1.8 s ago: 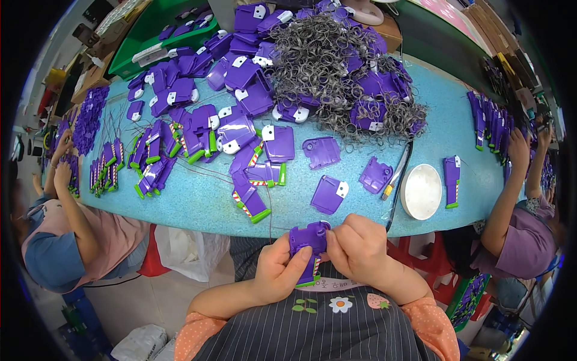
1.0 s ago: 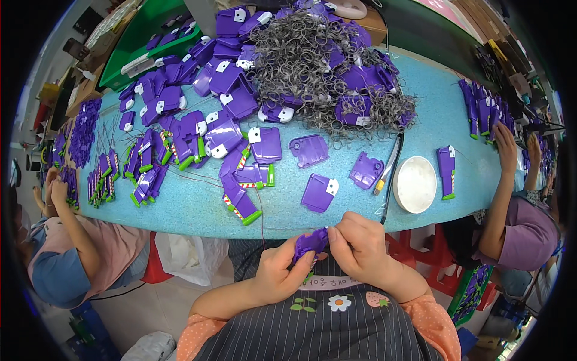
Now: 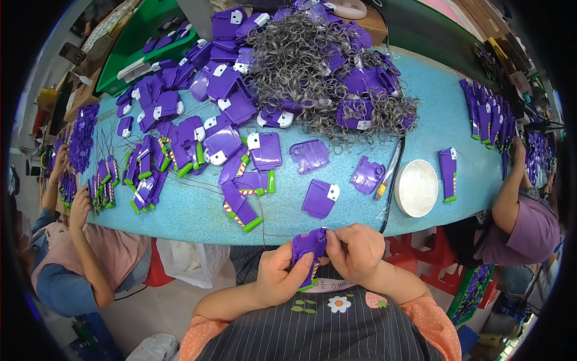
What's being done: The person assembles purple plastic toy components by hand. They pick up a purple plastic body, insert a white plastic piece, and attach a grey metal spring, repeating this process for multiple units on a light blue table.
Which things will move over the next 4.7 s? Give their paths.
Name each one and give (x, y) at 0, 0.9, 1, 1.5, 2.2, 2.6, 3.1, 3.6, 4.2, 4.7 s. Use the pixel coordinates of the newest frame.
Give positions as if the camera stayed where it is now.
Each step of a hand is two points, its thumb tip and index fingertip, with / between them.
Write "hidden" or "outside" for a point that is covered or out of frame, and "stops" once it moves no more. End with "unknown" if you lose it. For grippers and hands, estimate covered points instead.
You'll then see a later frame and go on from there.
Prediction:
purple plastic housing base: (310, 244) (307, 247) (309, 246) (332, 275) (319, 231) (319, 234) (322, 238) (315, 246) (307, 234) (291, 220)
purple wing with green tip: (308, 275) (306, 280) hidden hidden hidden (324, 265) (327, 266) (315, 274) (312, 266) (308, 255)
left hand: (309, 257)/(317, 239) (306, 259)/(312, 240) (307, 259)/(311, 239) (324, 285)/(335, 265) (318, 244)/(316, 226) (320, 250)/(325, 230) (323, 254)/(331, 233) (315, 257)/(323, 240) (310, 245)/(315, 229) (296, 232)/(303, 209)
right hand: (328, 234)/(335, 234) (329, 239)/(335, 235) (329, 239)/(334, 235) (376, 159)/(371, 156) (336, 234)/(326, 216) (339, 243)/(331, 228) (345, 246)/(339, 239) (389, 151)/(388, 149) (368, 167)/(374, 162) (353, 198)/(360, 193)

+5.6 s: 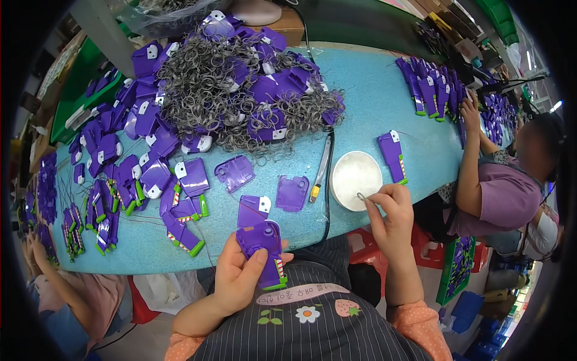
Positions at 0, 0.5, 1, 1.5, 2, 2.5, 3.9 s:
purple plastic housing base: (259, 239) (274, 251) (292, 270) (256, 255) (247, 248) (236, 266) (273, 264)
purple wing with green tip: (272, 273) (279, 288) (286, 292) (269, 290) (267, 277) (259, 296) (277, 295)
purple cover with white corner: (253, 211) (253, 211) (253, 211) (253, 211) (253, 211) (253, 211) (275, 261)
grey metal spring: (362, 197) (300, 247) (300, 269) (266, 244) (255, 237) (240, 255) hidden
left hand: (262, 252)/(265, 230) (276, 270)/(282, 244) (285, 285)/(295, 267) (265, 274)/(271, 254) (258, 265)/(252, 240) (245, 281)/(245, 255) (272, 276)/(278, 258)
right hand: (373, 203)/(377, 199) (311, 251)/(308, 246) (311, 264)/(320, 254) (291, 256)/(282, 239) (266, 249)/(255, 238) (262, 237)/(260, 212) (281, 256)/(278, 243)

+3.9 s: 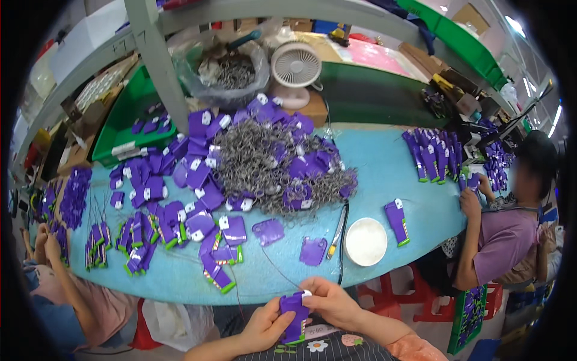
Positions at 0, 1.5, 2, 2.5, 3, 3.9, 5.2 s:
purple plastic housing base: (294, 305) (291, 299) (278, 288) (283, 293) (288, 296) (315, 293) (390, 211)
purple wing with green tip: (294, 330) (303, 319) (302, 305) (303, 307) (307, 309) (316, 311) (397, 231)
purple cover with white corner: (295, 303) (283, 294) (278, 287) (284, 292) (289, 294) (316, 290) (390, 210)
purple plastic housing base: (233, 230) (233, 230) (233, 230) (233, 230) (233, 230) (233, 230) (255, 289)
purple cover with white corner: (233, 228) (233, 228) (233, 228) (233, 228) (233, 228) (233, 228) (271, 290)
left hand: (292, 314)/(298, 301) (276, 301)/(275, 281) (274, 293)/(276, 282) (285, 298)/(284, 290) (289, 300)/(285, 295) (310, 314)/(300, 303) (247, 298)/(247, 281)
right hand: (301, 298)/(299, 289) (292, 294)/(298, 291) (310, 317)/(311, 305) (300, 303)/(301, 300) (303, 305)/(303, 302) (319, 295)/(316, 283) (281, 302)/(275, 265)

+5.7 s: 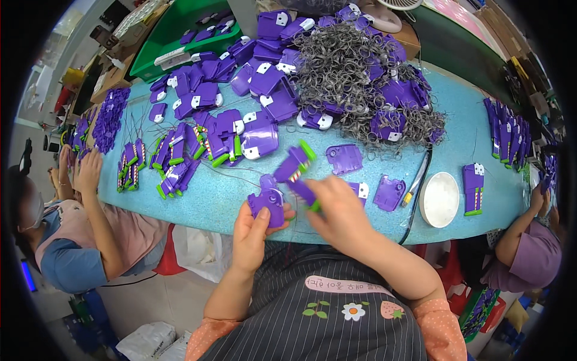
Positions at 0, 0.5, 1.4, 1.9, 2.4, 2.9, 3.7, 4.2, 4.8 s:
purple plastic housing base: (267, 208) (314, 223) (359, 260) (338, 233) (342, 238) (348, 243) (346, 245) (352, 258) (326, 230)
purple wing with green tip: (304, 192) (341, 235) (338, 287) (338, 261) (339, 265) (344, 269) hidden hidden (329, 263)
purple wing with green tip: (294, 163) (309, 155) stops
left hand: (264, 206)/(272, 198) (299, 215)/(316, 206) (354, 260)/(361, 257) (334, 245)/(343, 227) (340, 249)/(348, 232) (343, 256)/(352, 239) (341, 257)/(348, 239) (349, 270)/(356, 248) (327, 242)/(328, 226)
right hand: (317, 208)/(312, 180) (355, 262)/(349, 247) (379, 199)/(369, 185) (359, 233)/(364, 219) (365, 234)/(365, 225) (366, 239)/(374, 233) (368, 244)/(372, 244) (364, 242)/(368, 244) (351, 240)/(352, 220)

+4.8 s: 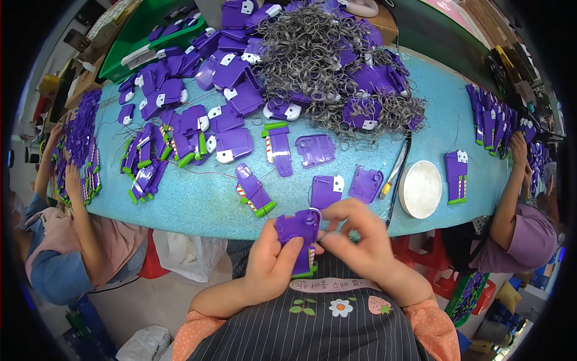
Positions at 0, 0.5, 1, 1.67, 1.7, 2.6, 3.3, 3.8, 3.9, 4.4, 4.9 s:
purple plastic housing base: (298, 227) (305, 229) (290, 228) (312, 205) (315, 207) (345, 238) (342, 273) (301, 249) (306, 248) (318, 253) (325, 255)
purple cover with white corner: (327, 190) (327, 190) (327, 190) (327, 190) (327, 190) (327, 190) (327, 190) (384, 185) (383, 229) (317, 251) (325, 254)
purple wing with green tip: (304, 262) (314, 263) (306, 257) (316, 241) (320, 244) (339, 274) (326, 293) (305, 288) (308, 286) (314, 285) (317, 288)
grey metal spring: hidden hidden hidden (341, 217) (345, 223) (405, 238) (355, 272) (309, 238) (315, 237) hidden hidden
left hand: (300, 240)/(301, 222) (308, 245)/(310, 225) (291, 240)/(294, 215) (312, 221)/(319, 198) (317, 221)/(324, 199) (342, 257)/(355, 233) (329, 284)/(341, 270) (303, 274)/(307, 242) (306, 272)/(313, 241) (314, 275)/(323, 242) (321, 267)/(327, 251)
right hand: (326, 237)/(326, 215) (326, 235)/(319, 217) (321, 212)/(322, 195) (351, 217)/(354, 211) (351, 225)/(355, 218) (414, 239)/(413, 238) (359, 261)/(362, 254) (385, 188)/(395, 180) (390, 223)/(397, 213) (325, 251)/(318, 232) (331, 254)/(342, 214)

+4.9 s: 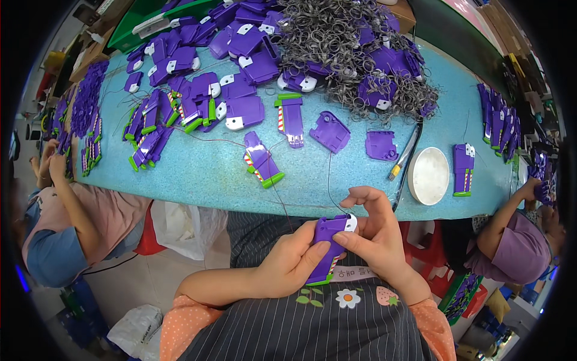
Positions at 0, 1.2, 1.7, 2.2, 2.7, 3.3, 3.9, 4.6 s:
purple plastic housing base: (333, 234) (314, 210) (329, 224) (462, 153) stops
purple cover with white corner: (334, 232) (315, 209) (330, 222) (463, 151) (458, 154) stops
purple wing with green tip: (321, 269) (332, 230) (412, 203) (457, 182) stops
purple plastic housing base: (244, 113) (244, 113) (244, 113) (247, 114) (341, 225) (312, 214) (248, 172) (288, 178)
purple cover with white corner: (244, 111) (244, 111) (244, 111) (248, 112) (346, 226) (316, 213) (343, 178) (343, 178)
purple wing with green tip: (290, 119) (290, 119) (290, 119) (290, 119) (290, 119) (290, 119) (284, 103) (305, 217)
left hand: (329, 245)/(335, 230) (316, 217)/(319, 205) (332, 233)/(330, 215) (236, 132)/(243, 94) (320, 241)/(338, 215) (299, 236)/(308, 199) (246, 173)/(255, 163) (282, 191)/(293, 169)
right hand: (340, 232)/(353, 192) (335, 245)/(340, 240) (337, 237)/(342, 227) (464, 158)/(469, 155) (333, 263)/(339, 195) (305, 239)/(320, 189) (291, 130)/(275, 115) (327, 212)/(322, 207)

